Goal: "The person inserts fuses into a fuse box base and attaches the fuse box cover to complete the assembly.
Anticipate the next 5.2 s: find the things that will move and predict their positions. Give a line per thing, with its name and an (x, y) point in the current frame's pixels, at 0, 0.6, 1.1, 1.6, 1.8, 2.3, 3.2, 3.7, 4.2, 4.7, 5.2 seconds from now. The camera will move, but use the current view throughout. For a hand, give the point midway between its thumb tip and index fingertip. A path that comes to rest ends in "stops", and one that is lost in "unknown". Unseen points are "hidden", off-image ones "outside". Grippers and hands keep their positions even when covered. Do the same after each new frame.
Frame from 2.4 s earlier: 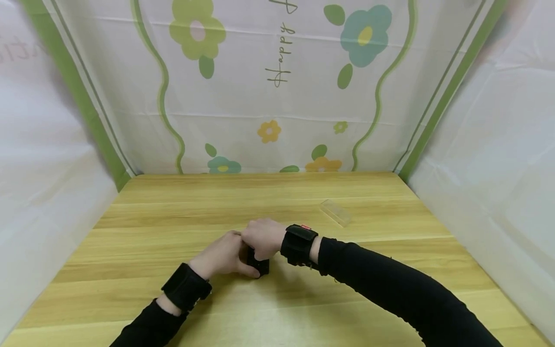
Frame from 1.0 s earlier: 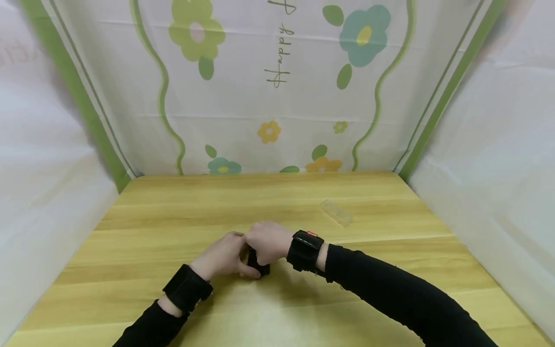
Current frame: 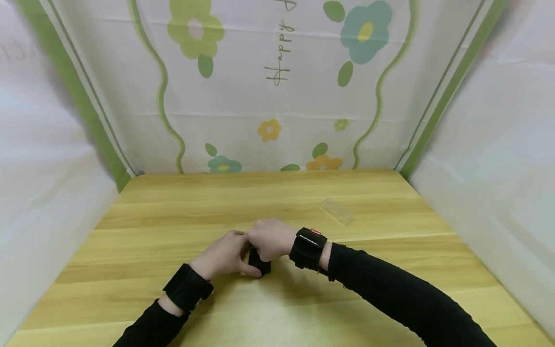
right hand: (258, 251) (259, 252) (282, 239) (299, 241) (305, 244) (307, 248) (309, 255) stops

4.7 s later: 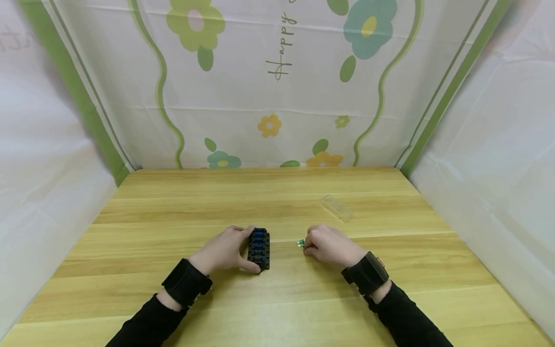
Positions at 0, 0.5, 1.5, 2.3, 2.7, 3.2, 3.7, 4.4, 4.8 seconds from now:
right hand: (307, 255) (307, 255) (306, 254) (304, 250) (305, 249) (309, 250) (303, 247) (298, 245) (293, 245)

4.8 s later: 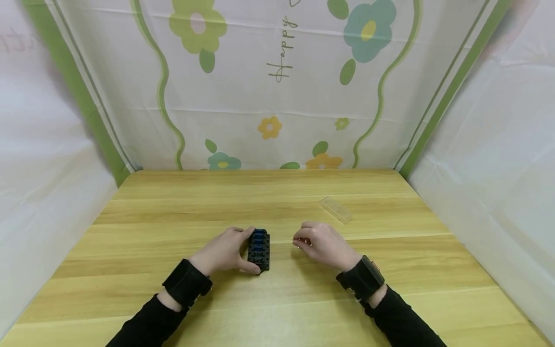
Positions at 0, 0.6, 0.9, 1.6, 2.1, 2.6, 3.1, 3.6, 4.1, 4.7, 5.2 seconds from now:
orange blade fuse: (294, 243) (282, 244) (275, 245) (265, 246) (259, 247) (257, 248) stops
right hand: (293, 245) (283, 247) (275, 248) (264, 251) (259, 251) (258, 254) stops

